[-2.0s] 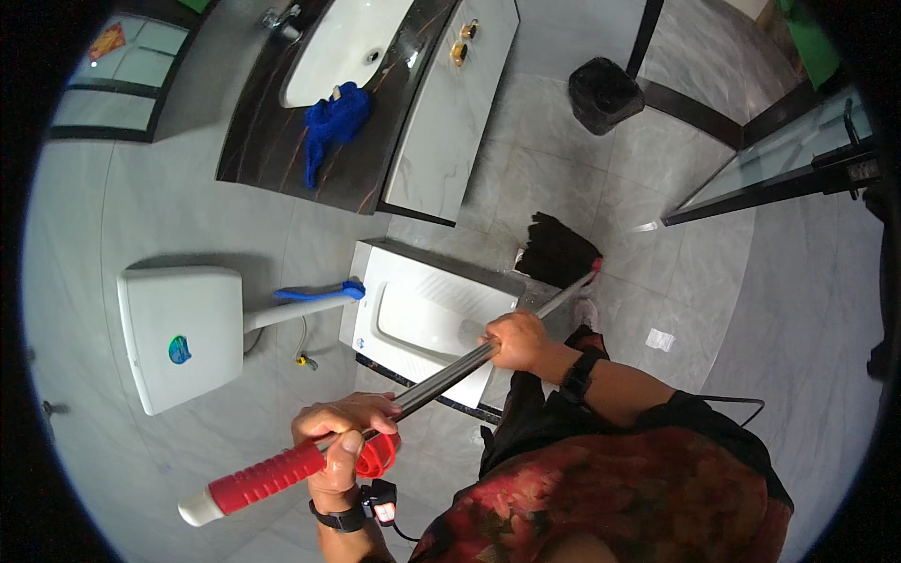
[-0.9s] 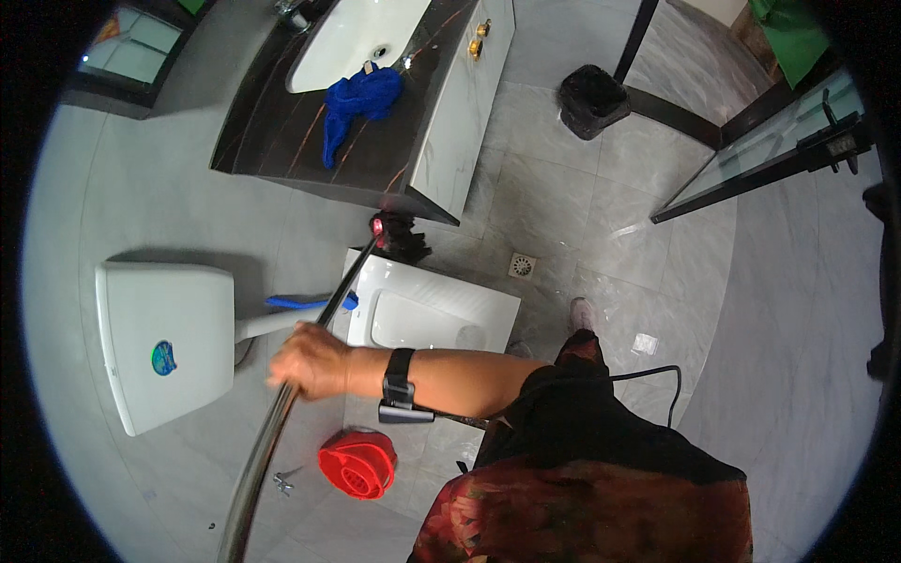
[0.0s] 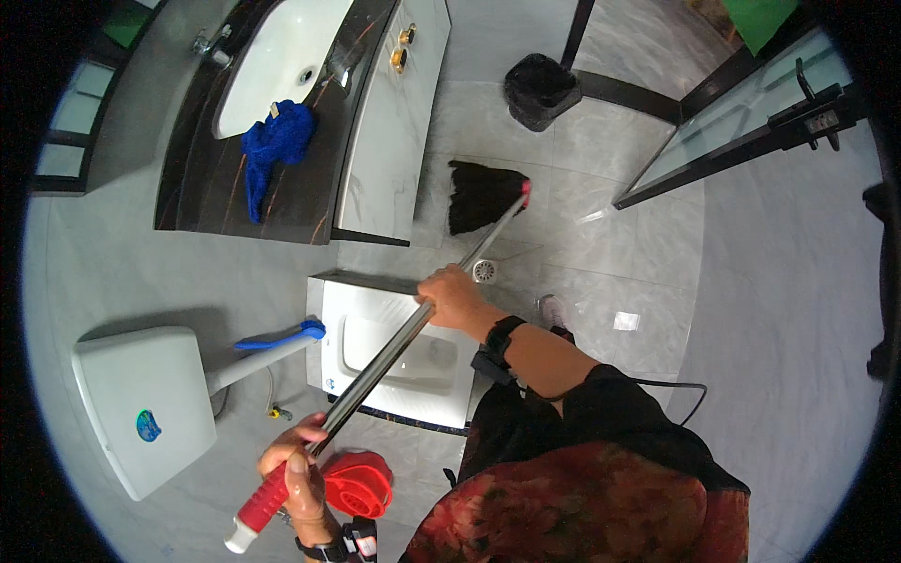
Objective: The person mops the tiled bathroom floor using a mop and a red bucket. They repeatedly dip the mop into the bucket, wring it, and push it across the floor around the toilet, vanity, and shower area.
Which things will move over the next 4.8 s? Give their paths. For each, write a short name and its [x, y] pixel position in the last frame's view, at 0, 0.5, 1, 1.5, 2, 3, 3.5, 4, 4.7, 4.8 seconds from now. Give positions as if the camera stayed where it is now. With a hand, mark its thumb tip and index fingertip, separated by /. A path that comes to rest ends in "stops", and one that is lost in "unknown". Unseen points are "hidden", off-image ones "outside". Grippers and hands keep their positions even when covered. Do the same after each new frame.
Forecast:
mop with steel pole and red grip: [411, 328] [493, 355] [537, 295] [604, 139] [567, 195] [487, 285] [419, 345] [438, 288] [446, 242] [444, 244]
small white scrap: hidden hidden hidden [551, 45] [553, 103] stops
left hand: [298, 461]/[310, 460] [390, 433]/[398, 439] [380, 360]/[386, 370] [475, 126]/[462, 180] [459, 66]/[448, 111] unknown
right hand: [425, 308]/[428, 303] [518, 323]/[527, 318] [589, 241]/[582, 230] [571, 31]/[566, 20] [582, 238]/[566, 222] [457, 370]/[454, 364] [423, 336]/[420, 334] [454, 307]/[448, 308] [553, 161]/[552, 158] [551, 161]/[551, 158]

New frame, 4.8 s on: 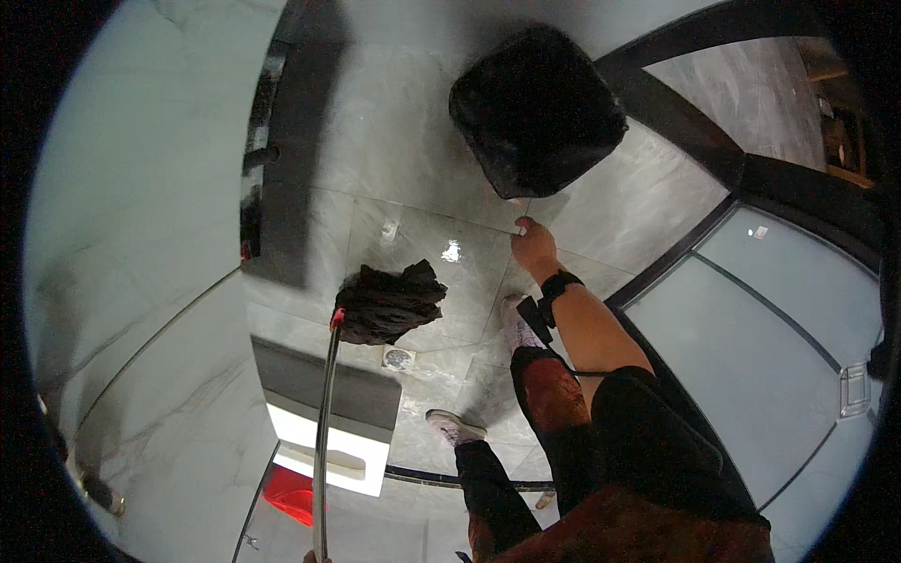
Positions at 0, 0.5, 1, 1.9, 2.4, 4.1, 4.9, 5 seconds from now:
mop with steel pole and red grip: [325, 411] [324, 403] [325, 416] [329, 410] [327, 406] [342, 454] [317, 394] [317, 358]
small white scrap: [520, 229] hidden hidden hidden [520, 146] hidden hidden hidden
left hand: [329, 559]/[318, 554] [327, 544]/[315, 541] [334, 533]/[323, 537] [346, 538]/[334, 543] [337, 528]/[325, 532] outside outside [385, 540]/[387, 550]
right hand: [516, 237]/[518, 222] [512, 207]/[517, 198] [497, 242]/[499, 243] [492, 226]/[497, 227] [556, 162]/[574, 156] [341, 541]/[342, 540] [313, 381]/[310, 381] [312, 334]/[311, 338]

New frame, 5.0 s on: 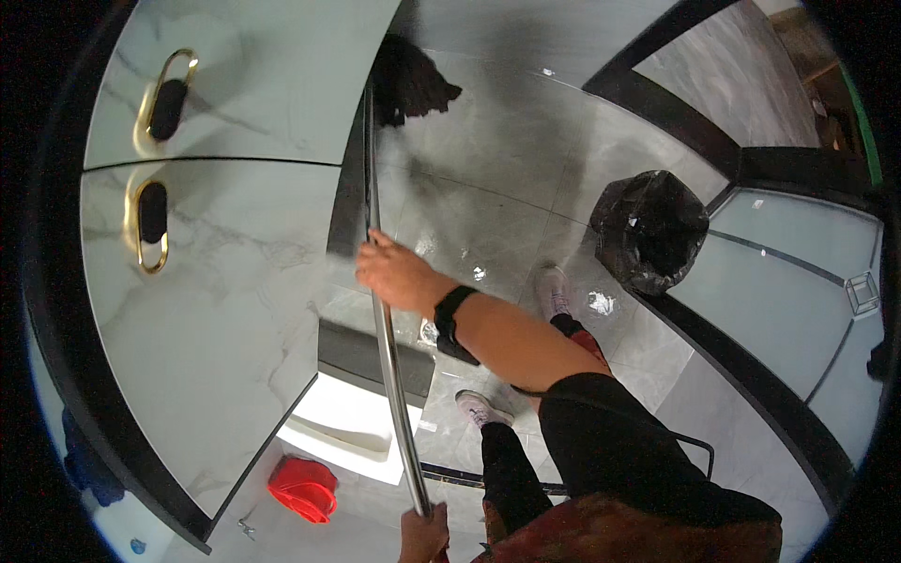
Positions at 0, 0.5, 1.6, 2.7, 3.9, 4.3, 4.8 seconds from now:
mop with steel pole and red grip: [381, 310] [449, 285] [446, 440] [486, 398] [479, 368] [473, 354] [406, 344]
left hand: [445, 509]/[445, 522] [440, 536]/[433, 550] outside [458, 560]/[448, 560] [438, 553]/[428, 554] [407, 541]/[397, 542] [432, 530]/[424, 538]
right hand: [377, 285]/[376, 288] [443, 326]/[443, 327] [431, 489]/[429, 487] [491, 382]/[494, 376] [482, 349]/[480, 348] [483, 322]/[482, 320] [405, 308]/[406, 307]

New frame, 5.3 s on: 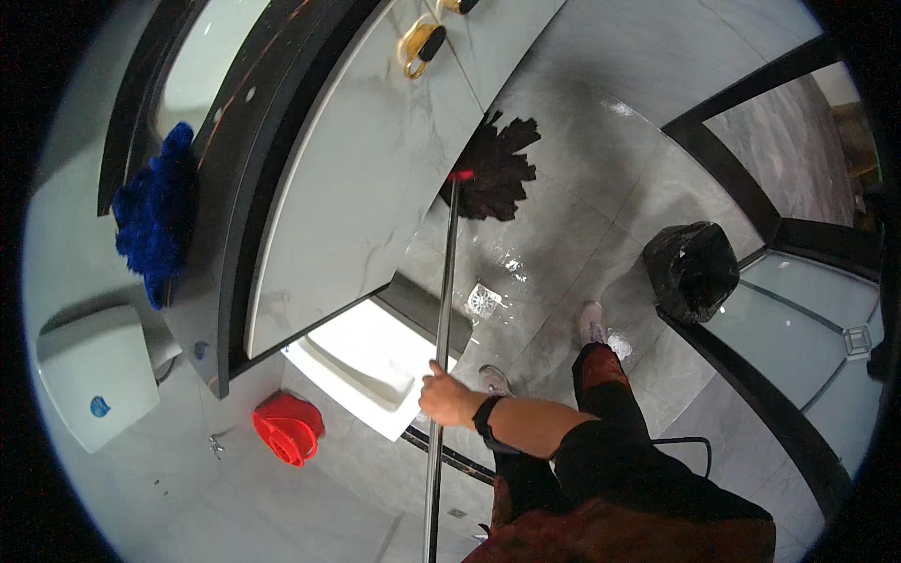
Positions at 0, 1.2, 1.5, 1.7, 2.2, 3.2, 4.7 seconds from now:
mop with steel pole and red grip: [442, 352] [560, 415] [518, 475] [508, 478] [537, 537] [523, 559] outside
left hand: outside [509, 560]/[498, 561] outside outside outside outside outside
right hand: [438, 407]/[440, 407] [572, 373]/[572, 365] [522, 451]/[524, 446] [517, 501]/[520, 496] outside/[544, 561] [533, 535]/[538, 531] outside/[461, 559]

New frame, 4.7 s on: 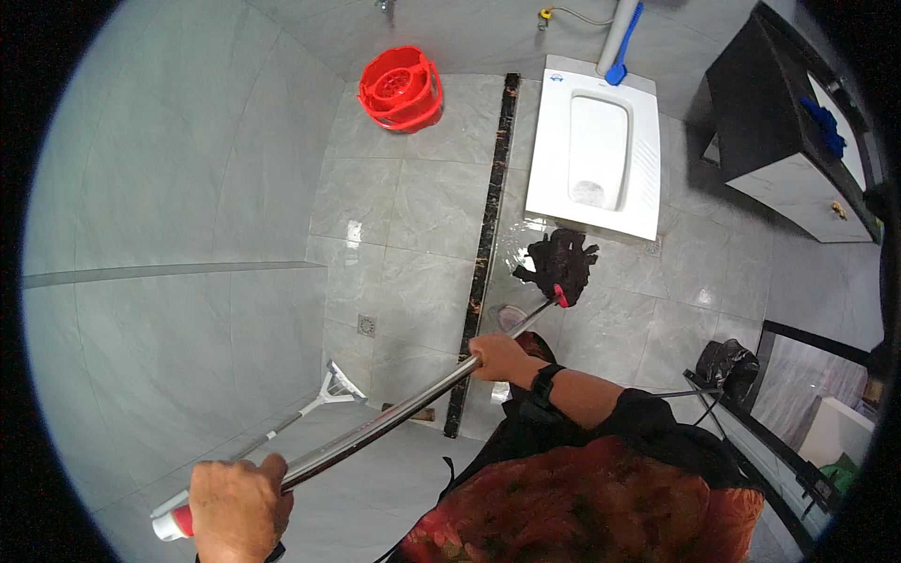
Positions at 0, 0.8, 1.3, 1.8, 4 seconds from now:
mop with steel pole and red grip: [458, 373] [300, 319] [235, 223] [219, 139] [232, 2]
left hand: [286, 494]/[268, 481] [123, 365]/[117, 357] [78, 350]/[76, 350] [83, 339]/[83, 335] unknown
right hand: [475, 367]/[481, 356] [348, 334]/[354, 325] [227, 288]/[231, 280] [187, 186]/[187, 183] [265, 30]/[268, 27]

